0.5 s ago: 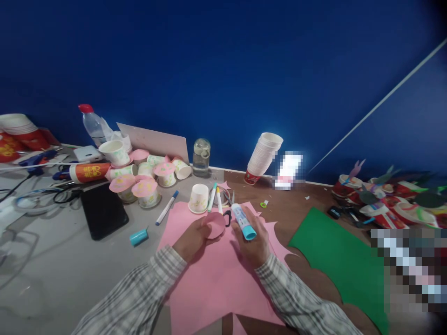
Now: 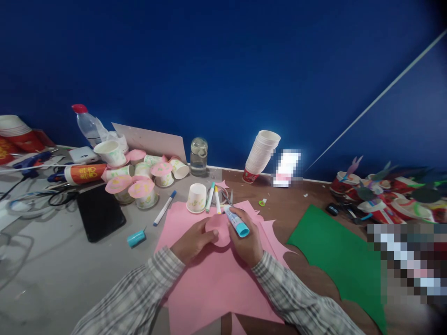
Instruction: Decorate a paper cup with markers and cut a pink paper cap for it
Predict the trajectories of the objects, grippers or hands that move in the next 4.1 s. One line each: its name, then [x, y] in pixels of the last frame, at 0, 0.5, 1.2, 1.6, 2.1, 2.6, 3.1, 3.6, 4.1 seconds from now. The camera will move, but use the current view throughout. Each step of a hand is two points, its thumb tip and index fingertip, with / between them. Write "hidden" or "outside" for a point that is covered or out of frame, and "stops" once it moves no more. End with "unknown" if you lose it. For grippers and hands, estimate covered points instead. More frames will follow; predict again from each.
blue glue stick: [237, 221] [244, 220] [222, 240] [227, 241] [224, 240] [230, 241] [227, 236] [234, 223] [236, 219]
pink paper circle: [219, 230] [216, 226] [211, 226] [209, 222] [211, 223] [207, 219] [209, 218] [218, 234] [217, 228]
left hand: [221, 234]/[224, 218] [214, 224]/[216, 216] [211, 219]/[216, 220] [207, 214]/[210, 213] [210, 220]/[212, 216] [205, 214]/[206, 212] [207, 217]/[208, 216] [218, 229]/[218, 218] [218, 227]/[221, 216]
right hand: [230, 222]/[230, 209] [235, 222]/[239, 208] [213, 241]/[213, 230] [217, 241]/[216, 227] [215, 240]/[213, 230] [219, 240]/[218, 226] [218, 238]/[217, 223] [227, 225]/[229, 210] [230, 220]/[233, 209]

